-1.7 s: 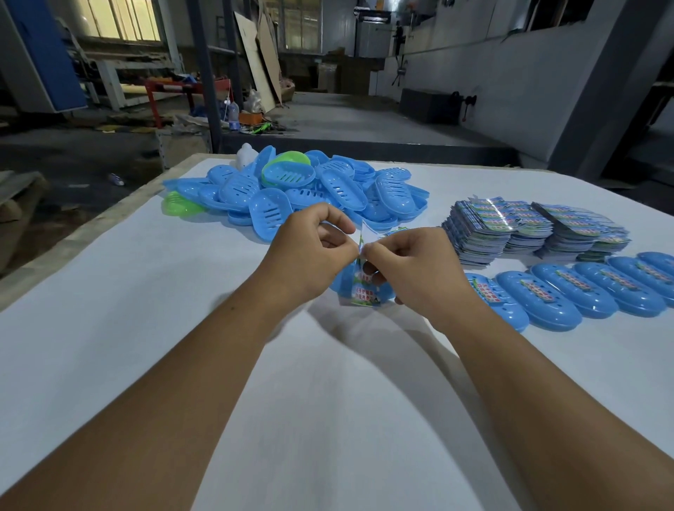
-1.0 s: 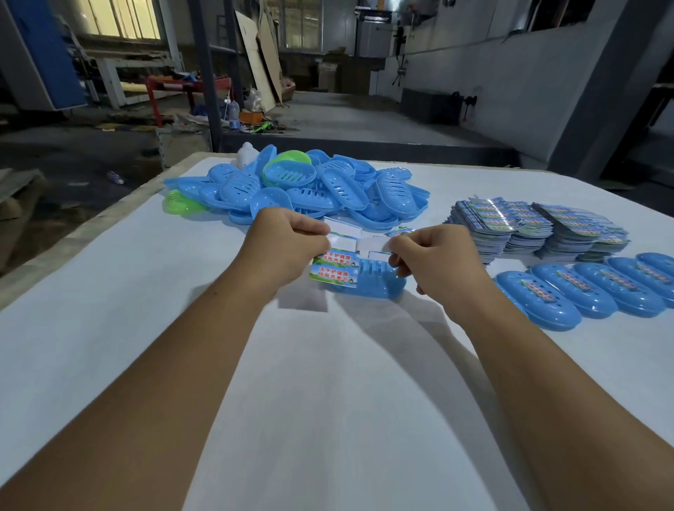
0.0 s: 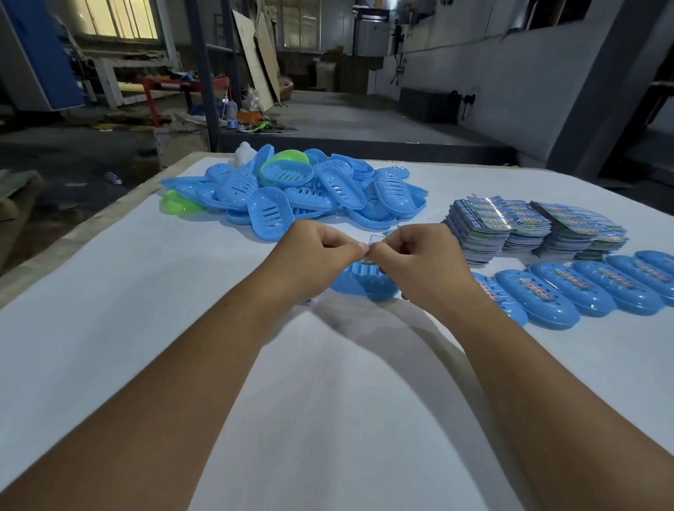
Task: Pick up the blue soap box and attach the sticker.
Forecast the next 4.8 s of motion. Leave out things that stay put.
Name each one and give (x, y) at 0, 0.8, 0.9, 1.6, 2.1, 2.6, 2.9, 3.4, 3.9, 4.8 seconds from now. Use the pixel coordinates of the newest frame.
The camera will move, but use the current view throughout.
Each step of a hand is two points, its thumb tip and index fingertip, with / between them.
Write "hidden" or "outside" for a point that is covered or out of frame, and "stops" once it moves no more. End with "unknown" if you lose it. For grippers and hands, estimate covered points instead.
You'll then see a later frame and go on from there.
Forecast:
blue soap box: (364, 280) (364, 280) (364, 280) (367, 280) (365, 282) (368, 284) (364, 282) (400, 311) (475, 317) hidden
colorful sticker: (368, 253) (366, 243) (367, 242) (365, 263) (363, 266) (373, 273) (380, 277) (391, 284) hidden hidden
left hand: (367, 242)/(366, 253) (357, 230)/(355, 240) (355, 228)/(353, 242) (356, 256)/(350, 268) (349, 263)/(344, 274) (354, 249)/(337, 250) (354, 252)/(340, 247) (318, 253)/(311, 258) (319, 259)/(313, 260) (272, 240)/(272, 235)
right hand: (371, 246)/(379, 263) (375, 241)/(380, 259) (379, 242)/(383, 259) (381, 259)/(402, 278) (373, 264)/(387, 281) (370, 261)/(389, 276) (370, 261)/(382, 246) (360, 296)/(376, 276) (443, 287)/(430, 267) (379, 275)/(373, 266)

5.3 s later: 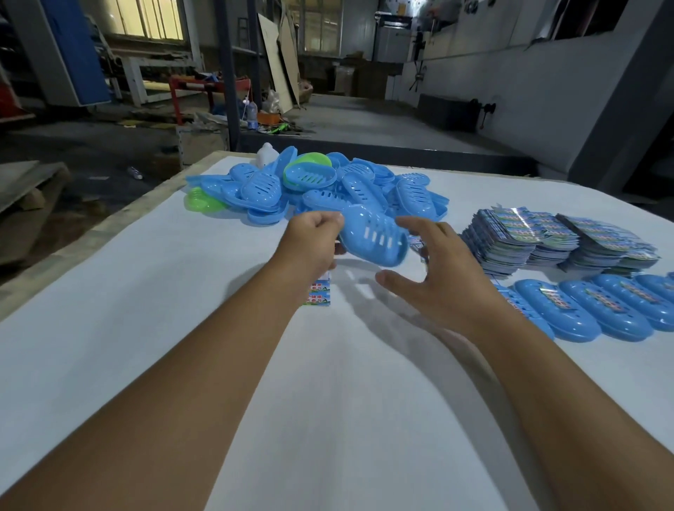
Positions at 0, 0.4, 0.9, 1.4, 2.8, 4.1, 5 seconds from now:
blue soap box: (373, 235) (384, 260) (381, 282) (381, 282) (386, 287) stops
sticker sheet: (318, 290) (318, 290) (331, 286) (321, 284) (372, 263) (404, 237) (394, 243)
colorful sticker: (317, 300) (316, 300) (314, 300) (312, 300) (356, 279) hidden (377, 265)
left hand: (338, 215)/(350, 223) (348, 235)/(357, 245) (326, 277)/(310, 246) (335, 281)/(306, 227) (378, 243)/(355, 202) (378, 245)/(368, 234) (367, 238)/(374, 224)
right hand: (381, 274)/(394, 222) (378, 283)/(381, 240) (379, 298)/(378, 271) (377, 299)/(377, 271) (373, 257)/(381, 227) (385, 248)/(385, 263) (408, 249)/(401, 267)

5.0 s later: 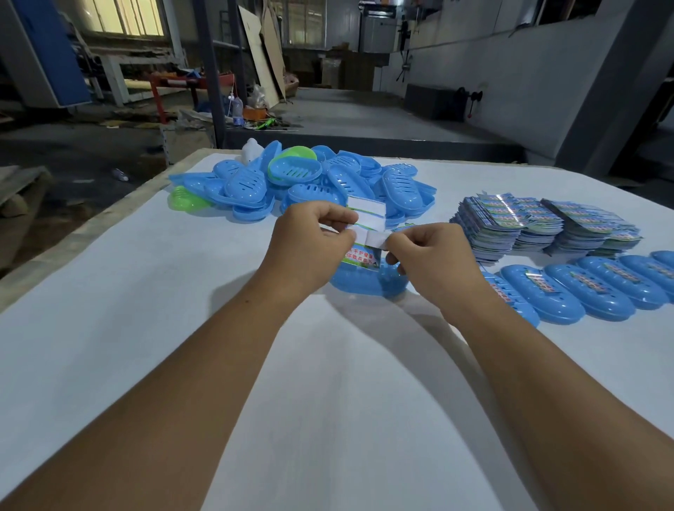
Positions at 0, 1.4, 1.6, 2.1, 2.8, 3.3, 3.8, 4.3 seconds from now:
blue soap box: (369, 278) (369, 278) (369, 278) (369, 278) (371, 280) (374, 285) (360, 277) (413, 315)
sticker sheet: (364, 233) hidden hidden hidden hidden hidden hidden (320, 254)
colorful sticker: (378, 239) (377, 241) (374, 236) (373, 245) (366, 266) (362, 267) (358, 268) hidden
left hand: (351, 231)/(357, 217) (372, 240)/(373, 249) (373, 237)/(366, 244) (358, 235)/(356, 247) (353, 260)/(347, 271) (361, 252)/(343, 259) (341, 234)/(326, 242) (324, 256)/(306, 245)
right hand: (393, 241)/(386, 259) (384, 241)/(388, 262) (379, 235)/(377, 255) (392, 245)/(404, 267) (377, 261)/(391, 281) (379, 257)/(402, 280) (364, 256)/(370, 237) (371, 296)/(393, 275)

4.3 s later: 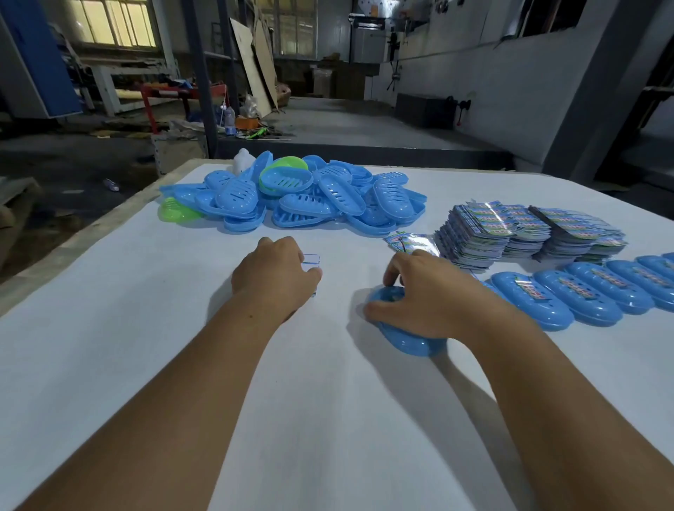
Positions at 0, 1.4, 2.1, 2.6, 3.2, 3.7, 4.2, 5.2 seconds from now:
blue soap box: (405, 325) hidden hidden hidden (463, 326) hidden hidden hidden
blue soap box: (340, 194) (340, 194) (296, 199) (313, 205) (355, 293) (352, 288) stops
sticker sheet: (312, 263) (312, 269) (309, 267) (309, 267) (309, 267) (313, 266) (312, 233) (347, 218)
colorful sticker: hidden hidden hidden hidden hidden (308, 297) (315, 264) (351, 244)
left hand: (316, 265)/(298, 255) (308, 273)/(313, 253) (307, 265)/(299, 258) (306, 265)/(303, 255) (321, 276)/(296, 255) (322, 278)/(310, 246) (329, 240)/(321, 225) (333, 239)/(311, 229)
right hand: (363, 306)/(385, 284) (355, 276)/(353, 260) (298, 207)/(314, 193) (318, 219)/(334, 202) (351, 292)/(373, 278) (324, 264)/(333, 253) (325, 243)/(335, 264) (365, 220)/(374, 216)

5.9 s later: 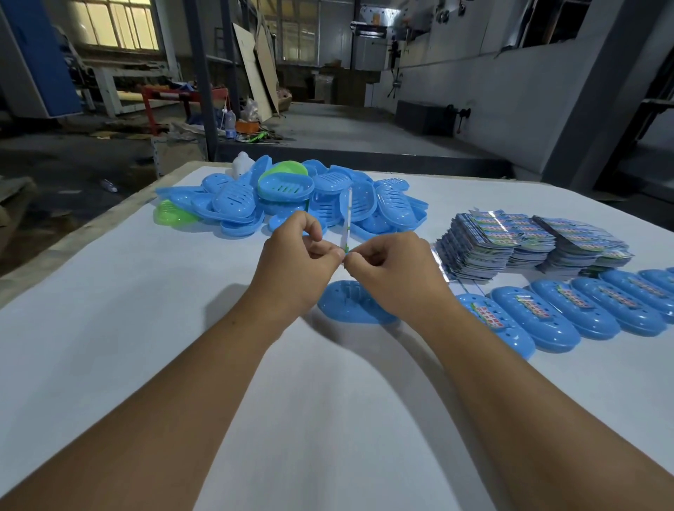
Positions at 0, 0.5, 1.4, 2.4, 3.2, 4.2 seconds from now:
sticker sheet: (347, 224) (348, 225) (297, 272) hidden hidden (306, 259)
colorful sticker: (347, 254) (347, 260) (359, 256) (349, 251) (354, 243) (360, 287)
left hand: (339, 249)/(321, 241) (339, 249)/(329, 247) (279, 268)/(265, 260) (349, 252)/(348, 255) (344, 236)/(349, 252) (343, 283)/(339, 298)
right hand: (351, 255)/(355, 276) (358, 255)/(365, 272) (380, 254)/(386, 273) (360, 256)/(352, 274) (364, 246)/(367, 269) (371, 282)/(392, 296)

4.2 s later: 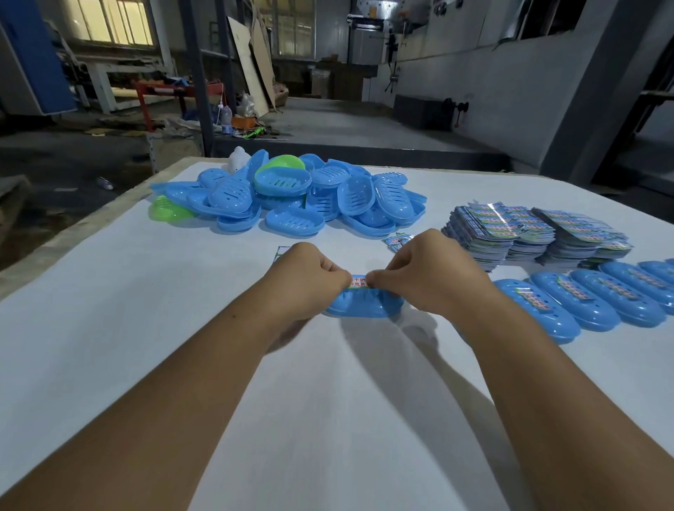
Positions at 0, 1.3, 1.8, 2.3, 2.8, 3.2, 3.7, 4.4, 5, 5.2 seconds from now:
blue soap box: (362, 299) (356, 302) (438, 327) (483, 336) (500, 310) stops
blue soap box: (294, 220) (294, 220) (294, 220) (294, 220) (294, 220) (299, 220) (314, 203) (358, 280) (361, 287) (362, 286)
left hand: (341, 278)/(337, 292) (328, 263)/(322, 257) (333, 272)/(322, 263) (332, 274)/(323, 265) (317, 264)/(307, 256) (297, 238)/(287, 215) (312, 197)/(303, 202) (349, 267)/(345, 266) (355, 274)/(349, 264) (356, 271)/(350, 262)
right hand: (369, 276)/(391, 290) (340, 303)/(330, 267) (399, 310)/(451, 303) (450, 293)/(432, 280) (353, 288)/(350, 278) (353, 287)/(349, 274) (351, 270)/(349, 248) (353, 302)/(354, 256) (424, 264)/(435, 276) (431, 261)/(446, 265)

